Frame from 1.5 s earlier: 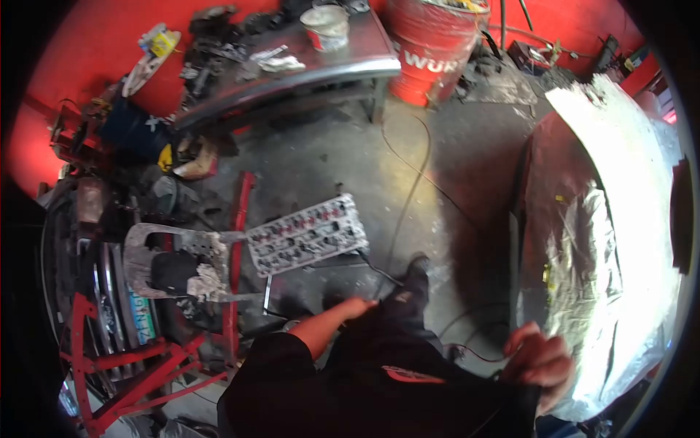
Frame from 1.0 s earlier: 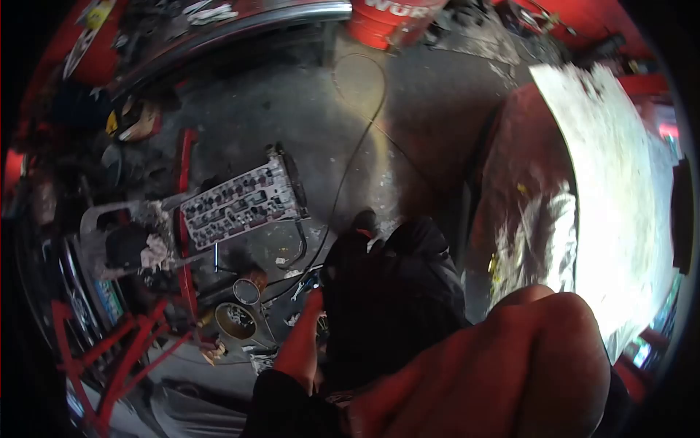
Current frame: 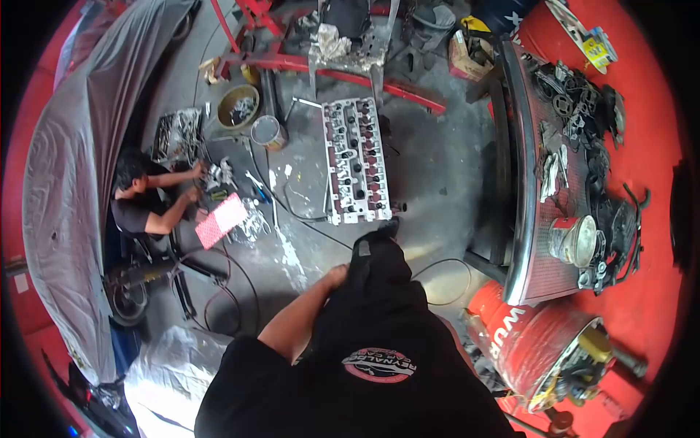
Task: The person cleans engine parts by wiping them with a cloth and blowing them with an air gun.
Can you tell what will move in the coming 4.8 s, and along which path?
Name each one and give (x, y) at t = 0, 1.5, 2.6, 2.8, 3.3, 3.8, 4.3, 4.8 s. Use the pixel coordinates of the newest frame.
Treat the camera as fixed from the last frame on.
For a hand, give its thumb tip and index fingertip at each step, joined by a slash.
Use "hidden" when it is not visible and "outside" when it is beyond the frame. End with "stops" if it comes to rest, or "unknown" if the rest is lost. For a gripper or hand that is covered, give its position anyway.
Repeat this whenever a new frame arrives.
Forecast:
dirty beige rag: (331, 43) (327, 46) (423, 3) (414, 33) (361, 152) (352, 159) (357, 144) (357, 144)
left hand: (355, 277)/(357, 273) (464, 226)/(463, 236) (401, 1)/outside (407, 58)/(400, 52) (366, 197)/(357, 209) (393, 185)/(371, 195) (412, 217)/(401, 225) (443, 150)/(431, 151)
right hand: (439, 319)/(427, 314) (318, 38)/(329, 38) (456, 1)/outside (434, 4)/(424, 4) (346, 104)/(335, 103) (372, 115)/(350, 109) (458, 128)/(457, 117) (538, 179)/(521, 193)

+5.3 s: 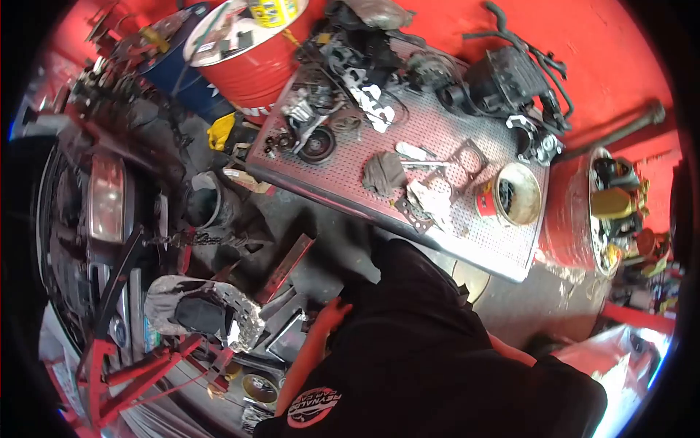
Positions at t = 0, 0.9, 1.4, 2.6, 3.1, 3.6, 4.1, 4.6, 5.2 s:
bunch of spark plugs: hidden hidden hidden hidden hidden hidden hidden (503, 182) (505, 330)
left hand: (345, 305)/(340, 298) (326, 261)/(321, 254) (328, 248)/(324, 240) (338, 245)/(333, 235) (320, 256)/(319, 245) (340, 296)/(331, 286) (398, 334)/(388, 334) (437, 364)/(437, 356) (507, 340)/(490, 337)
right hand: (440, 303)/(433, 306) (435, 227)/(434, 222) (482, 206)/(482, 204) (512, 195)/(516, 183) (491, 199)/(488, 199) (471, 197)/(472, 198) (468, 187)/(466, 188) (508, 172)/(502, 179) (514, 314)/(510, 329)

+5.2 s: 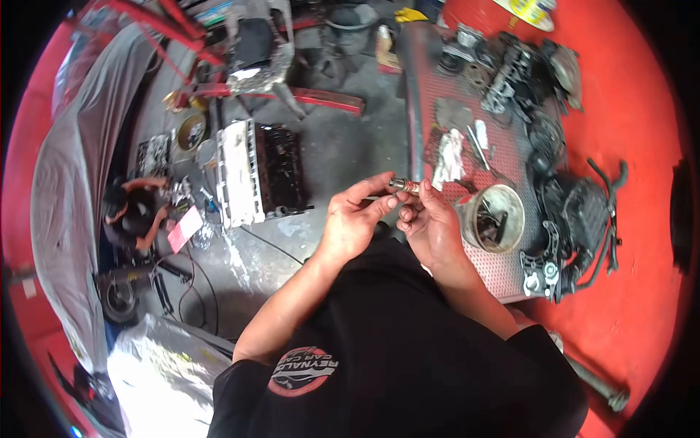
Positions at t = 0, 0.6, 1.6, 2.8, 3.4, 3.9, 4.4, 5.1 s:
bunch of spark plugs: (407, 186) (223, 294) hidden (136, 166) (189, 144) (187, 141) (198, 116) (193, 130)
left hand: (393, 201)/(389, 176) (217, 297)/(220, 283) (221, 332)/(221, 329) (135, 163)/(137, 163) (181, 145)/(180, 148) (194, 148)/(194, 149) (191, 139)/(190, 141) (190, 135)/(190, 138)
right hand: (432, 180)/(412, 188) (236, 294)/(235, 299) (290, 264)/(305, 267) (136, 172)/(138, 161) (185, 147)/(187, 147) (183, 142)/(186, 144) (197, 119)/(199, 118) (190, 131)/(191, 131)

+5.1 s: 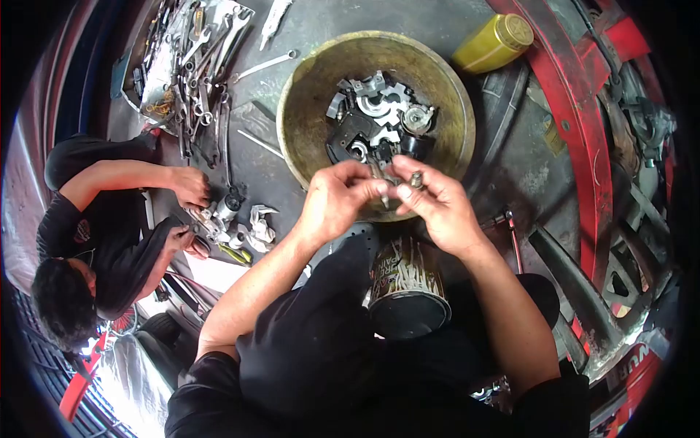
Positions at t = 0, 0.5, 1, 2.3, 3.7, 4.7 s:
bunch of spark plugs: (413, 181) (453, 197) (469, 189) (445, 221) (510, 216) hidden
left hand: (381, 183)/(371, 185) (352, 170)/(342, 144) (348, 104)/(334, 107) (359, 142)/(346, 99) (335, 156)/(326, 153) unknown
right hand: (403, 188)/(398, 161) (445, 205)/(437, 184) (462, 196)/(457, 173) (431, 202)/(432, 217) (537, 199)/(517, 184) unknown

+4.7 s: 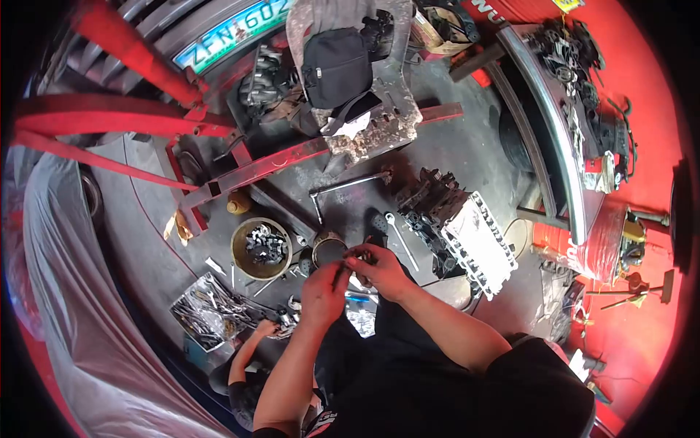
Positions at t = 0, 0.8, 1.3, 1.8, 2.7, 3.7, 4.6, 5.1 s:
small white cloth: (353, 127) (372, 114) (427, 111) (545, 179) (580, 320) (554, 362) (551, 371) (545, 372)
bunch of spark plugs: (359, 258) (465, 231) (473, 173) (505, 202) (571, 325) (539, 378) (527, 388) (540, 393)
left hand: (349, 271)/(343, 264) (359, 129)/(353, 132) (395, 137)/(396, 133) (486, 193)/(490, 188) (565, 309)/(566, 307) (556, 355)/(555, 352) (540, 383)/(546, 374) (560, 377)/(560, 371)
right hand: (350, 259)/(347, 255) (462, 220)/(456, 223) (472, 165)/(466, 161) (495, 194)/(495, 179) (569, 320)/(573, 314) (539, 374)/(540, 368) (538, 377)/(536, 377) (556, 379)/(548, 377)

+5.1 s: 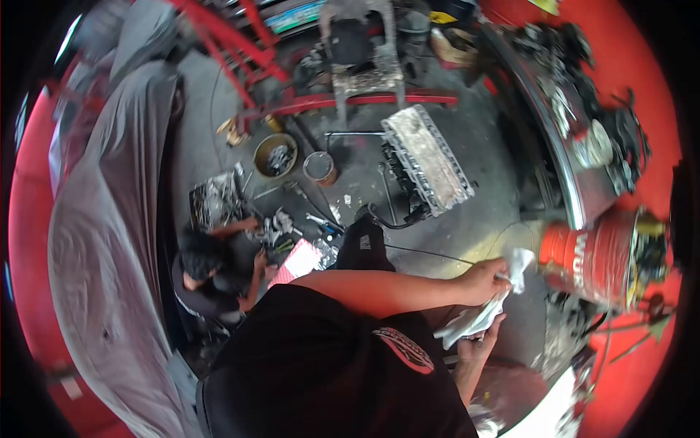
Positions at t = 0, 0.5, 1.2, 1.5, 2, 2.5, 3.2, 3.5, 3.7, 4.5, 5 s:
small white cloth: (489, 301) (478, 233) (429, 249) (420, 256) (334, 197) (344, 168) stops
bunch of spark plugs: (475, 335) (463, 245) (441, 266) (419, 289) (358, 285) (363, 248) (362, 238) (411, 240) (480, 272) (569, 299) (577, 286)
air blow gun with hose: (294, 188) (294, 188) (294, 188) (294, 188) (294, 188) (294, 188) (297, 202) (314, 216) (395, 254) (574, 301) (590, 277)
left hand: (506, 288)/(506, 278) (453, 222)/(446, 209) (415, 249)/(416, 244) (404, 271)/(405, 261) (318, 189)/(309, 189) (311, 200)/(300, 202) (302, 208)/(293, 200) (322, 230)/(314, 217) (386, 272)/(397, 247) (565, 308)/(562, 299) (581, 282)/(578, 274)
right hand: (505, 313)/(490, 303) (480, 212)/(460, 216) (439, 245)/(429, 246) (413, 266)/(406, 267) (349, 279)/(350, 282) (357, 251)/(357, 252) (359, 237)/(358, 239) (406, 236)/(408, 230) (470, 268)/(476, 260) (566, 293)/(570, 289) (576, 281)/(577, 278)

